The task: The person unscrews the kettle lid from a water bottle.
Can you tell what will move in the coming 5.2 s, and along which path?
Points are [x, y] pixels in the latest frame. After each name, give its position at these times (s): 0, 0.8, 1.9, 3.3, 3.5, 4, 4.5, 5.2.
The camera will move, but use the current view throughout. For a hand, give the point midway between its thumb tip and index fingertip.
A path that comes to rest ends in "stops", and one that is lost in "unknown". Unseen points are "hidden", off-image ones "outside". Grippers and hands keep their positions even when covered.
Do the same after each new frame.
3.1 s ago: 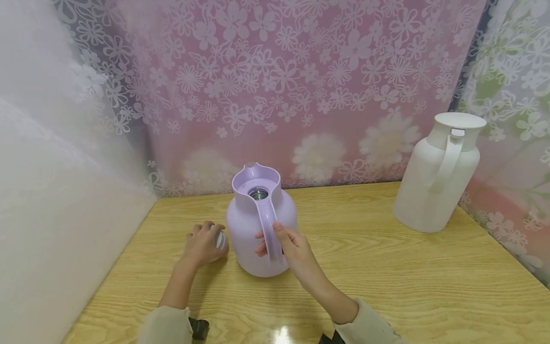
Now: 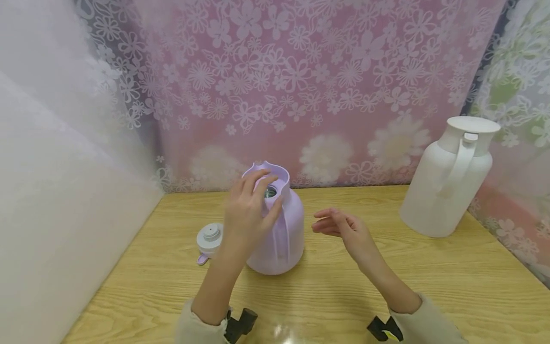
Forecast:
left hand: [284, 188] [365, 201] [410, 181] [428, 181] [431, 181] [428, 183] [422, 182] [421, 185]
right hand: [328, 213] [424, 193] [491, 180] [462, 189] [463, 188] [465, 189] [461, 187] [460, 191]

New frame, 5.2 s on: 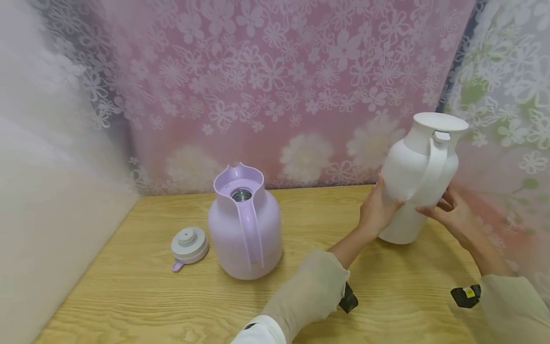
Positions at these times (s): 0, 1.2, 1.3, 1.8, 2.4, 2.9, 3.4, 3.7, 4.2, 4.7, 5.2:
white thermos kettle: [417, 183] [394, 184] [392, 186] [387, 194] [377, 201] [366, 205] [358, 207] stops
white kettle lid: [441, 122] [416, 120] [414, 121] [406, 131] [394, 141] [380, 148] [371, 151] [368, 152] stops
left hand: [396, 185] [372, 190] [372, 191] [367, 200] [358, 208] [349, 215] [343, 217] stops
right hand: [433, 190] [417, 192] [416, 194] [412, 201] [403, 210] [392, 214] [385, 215] [384, 215] [382, 213] [383, 213] [396, 199]

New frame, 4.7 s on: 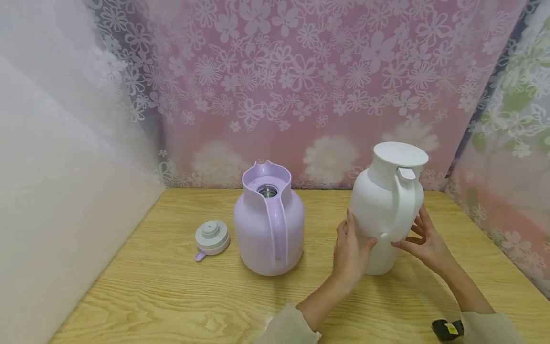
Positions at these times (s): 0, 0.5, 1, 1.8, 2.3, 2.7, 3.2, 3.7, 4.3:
left hand: [367, 222] [367, 221] [367, 222] [363, 204] [402, 165] [420, 164] [416, 163] [414, 166] [416, 169]
right hand: [411, 220] [428, 206] [411, 205] [402, 213] [401, 212] [402, 208] [402, 207] [402, 210] [401, 215]

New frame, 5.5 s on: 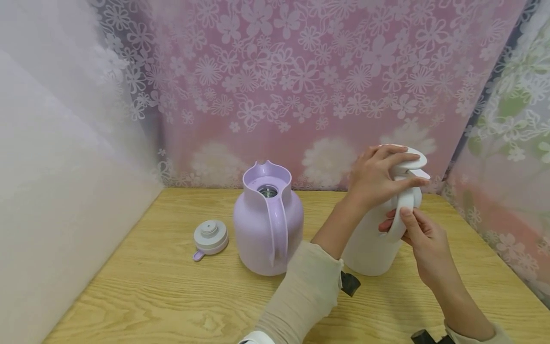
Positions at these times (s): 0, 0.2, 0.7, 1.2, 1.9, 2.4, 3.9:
left hand: [426, 170] [428, 169] [432, 168] [435, 169] [436, 168] [437, 170] [407, 164]

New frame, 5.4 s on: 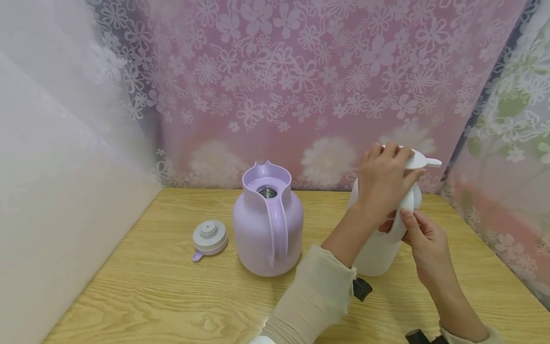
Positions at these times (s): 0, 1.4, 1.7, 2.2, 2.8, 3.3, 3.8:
left hand: [421, 162] [417, 164] [419, 164] [401, 161] [403, 163] [411, 165] [421, 166]

